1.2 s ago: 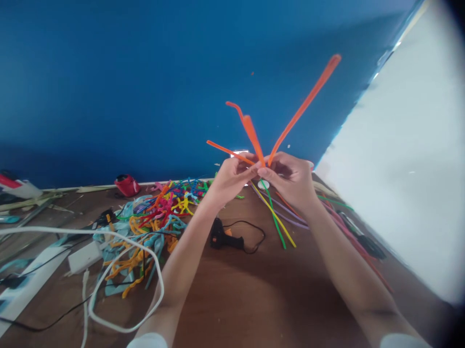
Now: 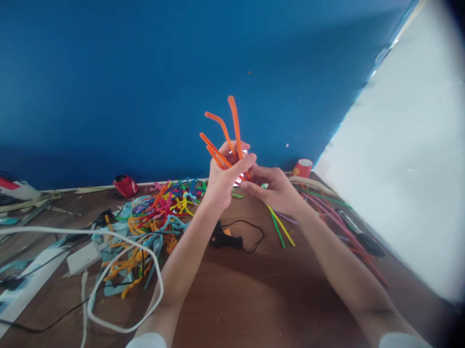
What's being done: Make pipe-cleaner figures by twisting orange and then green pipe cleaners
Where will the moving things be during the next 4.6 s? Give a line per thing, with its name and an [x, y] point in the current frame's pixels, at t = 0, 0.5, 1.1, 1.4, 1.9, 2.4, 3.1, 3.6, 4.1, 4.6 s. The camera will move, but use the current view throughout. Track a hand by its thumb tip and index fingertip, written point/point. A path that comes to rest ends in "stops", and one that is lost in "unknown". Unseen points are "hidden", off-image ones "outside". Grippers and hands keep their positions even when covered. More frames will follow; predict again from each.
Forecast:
bundle of orange pipe cleaners: [234, 153] [213, 167] [219, 177] [229, 182] [222, 181] [221, 182] [267, 138] [251, 142] [246, 138] [267, 189]
left hand: [256, 155]/[246, 149] [212, 136]/[214, 166] [194, 133]/[197, 169] [201, 138]/[210, 171] [189, 132]/[193, 165] [190, 136]/[193, 162] [195, 140]/[202, 141] [267, 159]/[271, 178] [250, 149]/[246, 172] [262, 198]/[247, 217]
right hand: [240, 186]/[245, 190] [231, 191]/[234, 185] [234, 190]/[238, 188] [232, 195]/[244, 195] [236, 193]/[244, 199] [242, 195]/[251, 202] [265, 160]/[268, 178] [256, 168]/[256, 182] [277, 190]/[280, 187] [274, 188]/[276, 183]

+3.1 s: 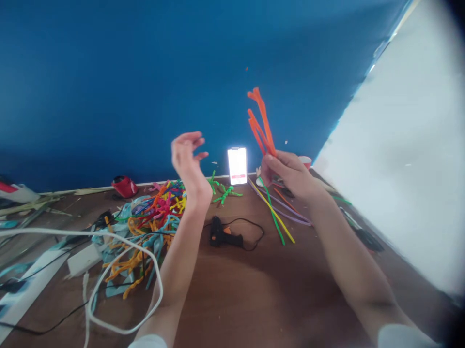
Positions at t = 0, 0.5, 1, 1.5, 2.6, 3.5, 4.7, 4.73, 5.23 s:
bundle of orange pipe cleaners: [265, 135] [249, 140] [244, 136] [265, 187] [243, 167] [240, 169] [235, 175] stops
single orange pipe cleaner: [283, 199] [283, 199] [283, 199] hidden [281, 202] [282, 213] [290, 249] stops
left hand: [192, 139]/[200, 140] [266, 157]/[270, 175] [248, 147]/[244, 170] [261, 195]/[247, 215] [243, 175]/[242, 193] [235, 181]/[239, 189] [246, 184]/[244, 180] [246, 182]/[243, 178] [241, 175]/[251, 178]
right hand: [263, 158]/[267, 176] [254, 166]/[255, 180] [277, 188]/[280, 184] [273, 186]/[275, 181] [253, 169]/[250, 172] [252, 183]/[245, 178] [247, 181]/[240, 184] [247, 181]/[239, 185] [239, 189]/[236, 197]

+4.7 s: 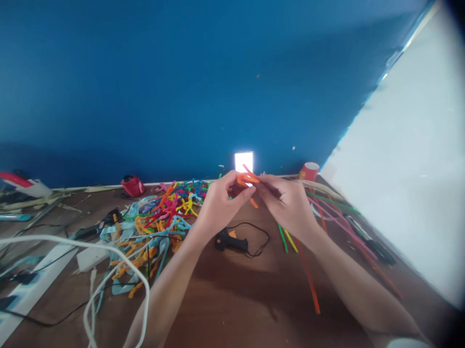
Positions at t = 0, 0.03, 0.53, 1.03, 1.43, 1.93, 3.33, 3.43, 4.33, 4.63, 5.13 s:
bundle of orange pipe cleaners: [246, 179] [247, 178] [246, 178] [244, 178] [233, 179] [255, 186] [249, 181] [250, 184] [264, 221] [262, 205] [251, 177]
single orange pipe cleaner: [301, 256] [302, 259] [300, 257] [284, 257] [281, 249] [279, 237] hidden hidden hidden hidden hidden
left hand: [256, 188]/[254, 184] [256, 187]/[253, 182] [252, 180]/[261, 182] [249, 177]/[249, 185] [247, 180]/[237, 197] [253, 199]/[257, 198] [242, 173]/[242, 202] [243, 174]/[241, 205] [262, 220]/[254, 227] [261, 205]/[249, 214] [249, 180]/[244, 188]
right hand: [257, 185]/[249, 188] [257, 185]/[249, 189] [250, 193]/[246, 201] [249, 194]/[252, 204] [253, 186]/[248, 177] [252, 185]/[253, 190] [253, 190]/[250, 200] [253, 192]/[250, 202] [260, 207]/[265, 216] [263, 197]/[267, 207] [257, 193]/[246, 184]

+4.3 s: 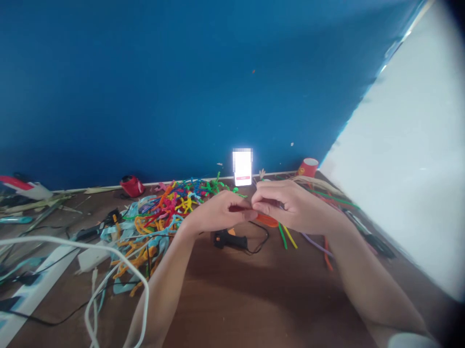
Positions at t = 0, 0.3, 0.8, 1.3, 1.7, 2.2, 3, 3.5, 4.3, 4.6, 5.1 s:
bundle of orange pipe cleaners: [260, 218] [257, 202] [246, 174] [236, 183] [238, 179] [246, 169] [244, 173] [243, 173] [243, 183] [250, 175] [247, 195]
left hand: [258, 218]/[251, 225] [257, 203]/[245, 212] [244, 177]/[240, 186] [233, 179]/[229, 190] [234, 176]/[232, 179] [239, 174]/[241, 169] [242, 176]/[243, 180] [242, 174]/[246, 182] [246, 180]/[245, 188] [245, 181]/[246, 187] [249, 196]/[244, 210]
right hand: [255, 204]/[261, 214] [258, 194]/[263, 204] [252, 191]/[241, 182] [246, 196]/[240, 194] [247, 189]/[238, 181] [250, 184]/[243, 175] [251, 183]/[245, 181] [249, 183]/[246, 183] [252, 188]/[246, 185] [251, 187]/[246, 181] [250, 200]/[243, 191]

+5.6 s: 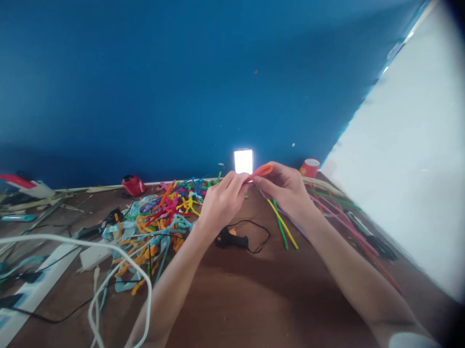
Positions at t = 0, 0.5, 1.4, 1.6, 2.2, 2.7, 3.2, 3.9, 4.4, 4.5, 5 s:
bundle of orange pipe cleaners: [257, 173] [252, 174] [258, 174] [257, 174] [252, 177] [254, 181] [259, 172] [258, 190] [260, 172] [259, 173] [254, 173]
left hand: [249, 185]/[250, 179] [245, 178]/[247, 188] [251, 185]/[250, 187] [246, 185]/[246, 185] [249, 179]/[247, 195] [252, 187]/[248, 202] [253, 186]/[252, 181] [256, 197]/[252, 210] [249, 188]/[257, 176] [247, 188]/[255, 174] [247, 184]/[249, 177]
right hand: [254, 180]/[255, 179] [251, 179]/[250, 183] [252, 180]/[254, 182] [252, 177]/[254, 181] [253, 184]/[250, 185] [254, 185]/[249, 185] [258, 177]/[256, 178] [259, 196]/[249, 191] [257, 180]/[256, 181] [256, 179]/[255, 181] [252, 186]/[251, 186]

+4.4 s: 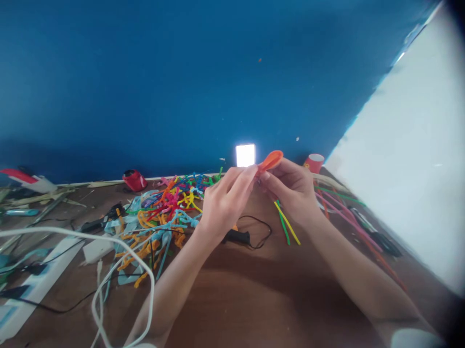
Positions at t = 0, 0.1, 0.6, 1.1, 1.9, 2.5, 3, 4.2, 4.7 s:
bundle of orange pipe cleaners: [264, 166] [263, 167] [257, 168] [258, 175] [259, 168] [254, 171] [253, 178] [255, 170] [255, 168]
left hand: [251, 183]/[260, 170] [250, 183]/[259, 169] [249, 179]/[251, 171] [259, 175]/[251, 190] [247, 179]/[252, 173] [253, 174]/[250, 186] [256, 179]/[250, 191] [245, 176]/[248, 173] [248, 174]/[248, 174]
right hand: [260, 174]/[259, 175] [260, 173]/[259, 176] [255, 181]/[255, 181] [256, 186]/[254, 176] [255, 175]/[254, 177] [253, 182]/[250, 176] [256, 186]/[247, 178] [253, 179]/[248, 176] [255, 180]/[251, 179]

